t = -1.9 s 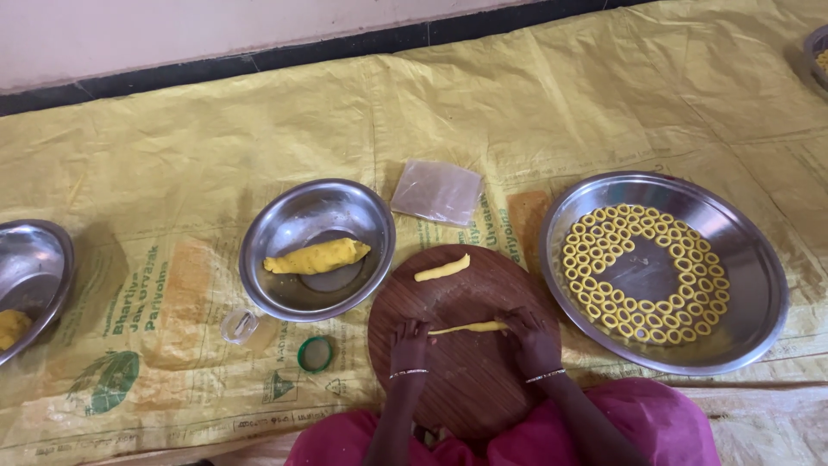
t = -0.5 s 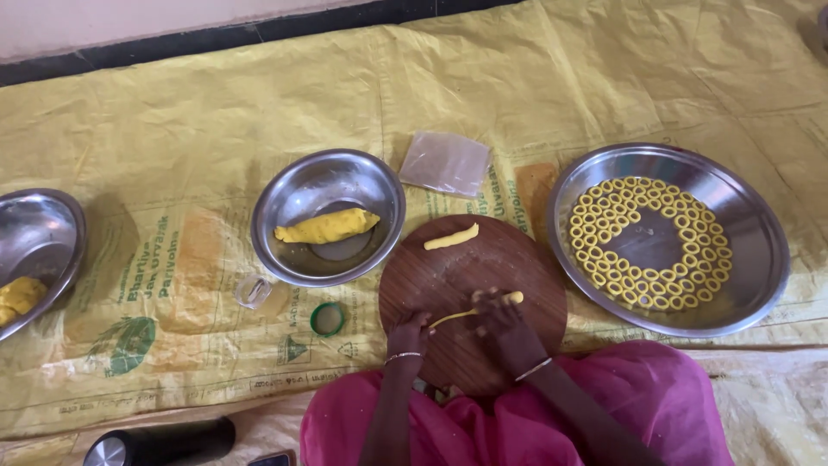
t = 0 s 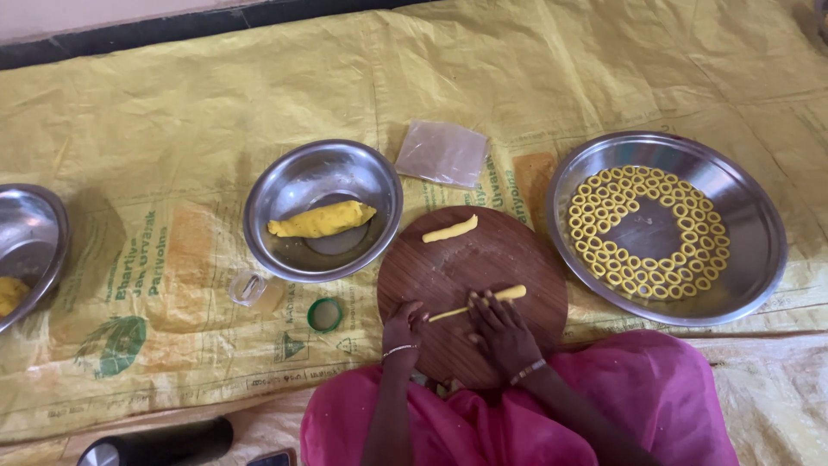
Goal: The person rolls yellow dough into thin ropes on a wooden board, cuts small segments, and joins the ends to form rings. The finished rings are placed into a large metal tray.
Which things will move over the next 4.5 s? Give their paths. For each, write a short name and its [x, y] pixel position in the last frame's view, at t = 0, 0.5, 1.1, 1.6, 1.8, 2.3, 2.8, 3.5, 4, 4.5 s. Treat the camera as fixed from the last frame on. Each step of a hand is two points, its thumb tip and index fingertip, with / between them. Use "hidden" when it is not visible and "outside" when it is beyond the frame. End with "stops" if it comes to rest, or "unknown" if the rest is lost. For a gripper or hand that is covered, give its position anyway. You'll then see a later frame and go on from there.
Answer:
tapered yellow dough rope: [479, 304] [478, 300] [482, 303] [481, 300] [482, 307] [484, 310] [477, 296] [498, 292] [496, 292] [505, 290]
left hand: [425, 315]/[419, 303] [422, 313]/[418, 302] [421, 314]/[418, 302] [417, 318]/[417, 304] [414, 320]/[417, 305] [418, 318]/[417, 306] [433, 316]/[428, 305] [444, 313]/[444, 317] [460, 308]/[460, 306] [466, 308]/[468, 307]
right hand: [469, 335]/[470, 300] [467, 329]/[470, 292] [470, 336]/[474, 297] [472, 328]/[474, 290] [475, 336]/[477, 299] [479, 342]/[480, 305] [502, 297]/[497, 276] [464, 324]/[462, 314] [492, 325]/[486, 315] [483, 309]/[481, 301]

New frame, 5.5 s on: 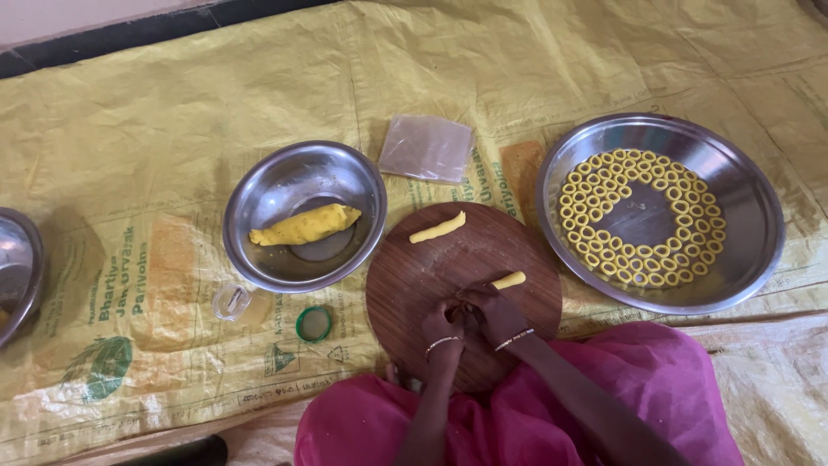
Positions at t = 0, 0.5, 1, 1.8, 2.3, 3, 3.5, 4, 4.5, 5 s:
yellow dough ring: hidden hidden [440, 305] [454, 305] [456, 306] [456, 303] [454, 303] [444, 301] [397, 308] [388, 310]
left hand: [459, 308]/[455, 299] [455, 319]/[451, 296] [438, 301]/[436, 294] [443, 298]/[448, 296] [446, 302]/[448, 297] [446, 304]/[446, 291] [445, 302]/[445, 289] [434, 296]/[435, 290] [395, 307]/[391, 299] [383, 311]/[382, 301]
right hand: [472, 311]/[461, 294] [472, 313]/[464, 296] [467, 314]/[460, 297] [462, 301]/[459, 286] [463, 297]/[460, 284] [464, 293]/[459, 285] [466, 290]/[461, 282] [462, 299]/[458, 292] [508, 285]/[505, 273] [511, 282]/[506, 267]

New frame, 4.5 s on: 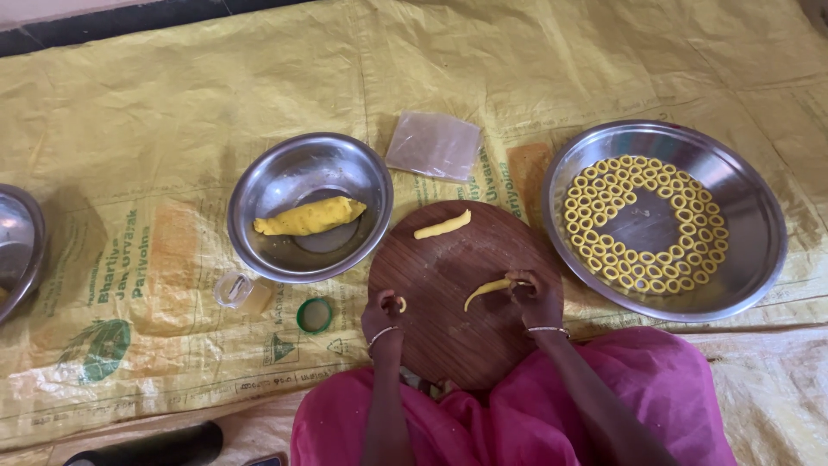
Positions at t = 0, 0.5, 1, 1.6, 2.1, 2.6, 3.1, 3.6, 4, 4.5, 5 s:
tapered yellow dough rope: [492, 286] [490, 286] [493, 287] [487, 290] [485, 284] [473, 299] [478, 297] [474, 292] [478, 300] [477, 299] [474, 289]
left hand: [398, 303]/[394, 295] [385, 307]/[386, 296] [464, 311]/[455, 297] [459, 306]/[456, 300] [450, 302]/[452, 296] [444, 314]/[440, 308] [428, 302]/[424, 297] stops
right hand: [512, 286]/[509, 274] [516, 283]/[511, 268] [511, 291]/[507, 275] [513, 297]/[507, 277] [505, 292]/[497, 273] [483, 315]/[480, 280] [463, 337]/[458, 301] [455, 333]/[447, 298] [469, 335]/[463, 303] [461, 338]/[460, 300] [456, 320]/[454, 286]

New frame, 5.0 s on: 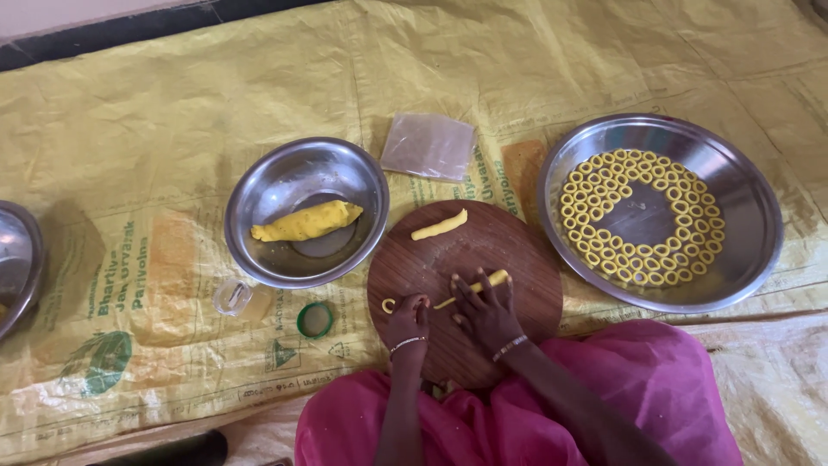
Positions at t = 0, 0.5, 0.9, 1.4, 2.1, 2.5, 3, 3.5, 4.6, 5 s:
tapered yellow dough rope: [474, 287] [472, 287] [480, 296] [485, 297] [485, 294] [482, 287] [474, 283] [487, 289] [490, 296] [487, 288]
right hand: [456, 319]/[454, 285] [453, 313]/[452, 278] [461, 331]/[463, 294] [469, 337]/[470, 298] [469, 330]/[472, 290] [473, 313]/[467, 277] [464, 308]/[465, 271] [470, 324]/[476, 283] [481, 330]/[484, 289] [477, 319]/[480, 280]

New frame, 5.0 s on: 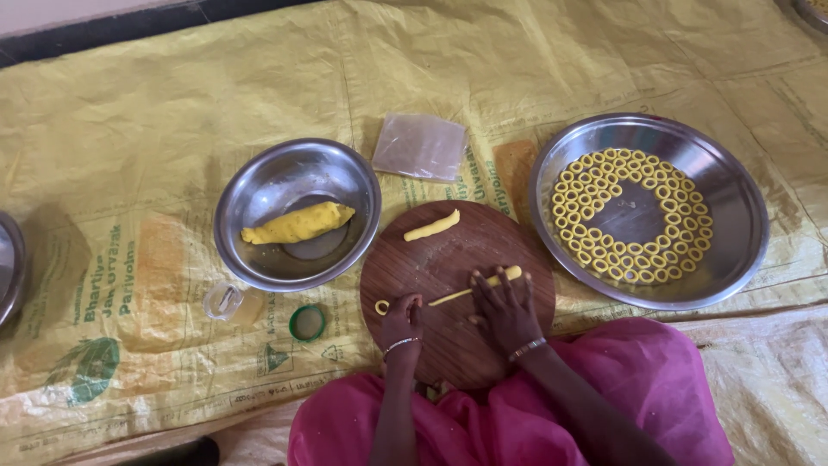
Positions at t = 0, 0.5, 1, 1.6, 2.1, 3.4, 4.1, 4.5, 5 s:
tapered yellow dough rope: [479, 286] [475, 280] [482, 292] [481, 289] [493, 280] [501, 280] [503, 276] [503, 277] [511, 275]
yellow dough ring: hidden hidden hidden hidden hidden hidden [476, 301] [475, 303] [458, 301]
left hand: [417, 304]/[419, 295] [417, 304]/[418, 293] [419, 303]/[417, 291] [433, 311]/[434, 297] [444, 304]/[440, 296] [469, 295]/[468, 293] [469, 295]/[469, 289] [471, 295]/[472, 291] [472, 301]/[464, 286]
right hand: [469, 317]/[472, 278] [465, 305]/[469, 266] [476, 326]/[475, 289] [491, 300]/[488, 268] [459, 321]/[458, 303] [495, 300]/[492, 294] [486, 299]/[484, 290] [487, 301]/[483, 290] [486, 308]/[476, 288]

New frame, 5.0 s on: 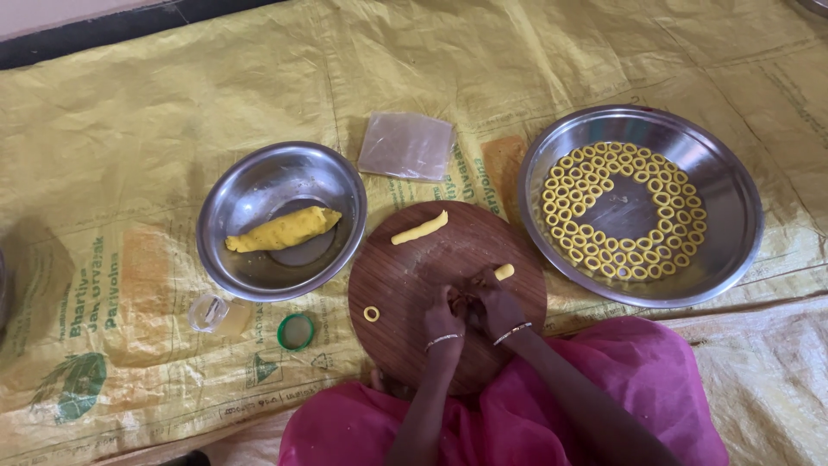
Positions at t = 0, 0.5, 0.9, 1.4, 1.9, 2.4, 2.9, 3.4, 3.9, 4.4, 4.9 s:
yellow dough ring: [445, 302] [426, 301] [434, 310] [434, 306] stops
left hand: [459, 301]/[451, 287] [423, 297]/[422, 292] [424, 304]/[425, 301] [416, 303]/[425, 300] [421, 305]/[423, 296] [421, 305]/[423, 294] [420, 303]/[423, 294] [420, 302]/[426, 295] [426, 307]/[424, 296] stops
right hand: [473, 308]/[463, 288] [466, 297]/[464, 284] [447, 310]/[442, 294] [447, 300]/[442, 291] [447, 299]/[444, 291] [448, 297]/[445, 290] [453, 297]/[445, 288] [450, 305]/[444, 296] stops

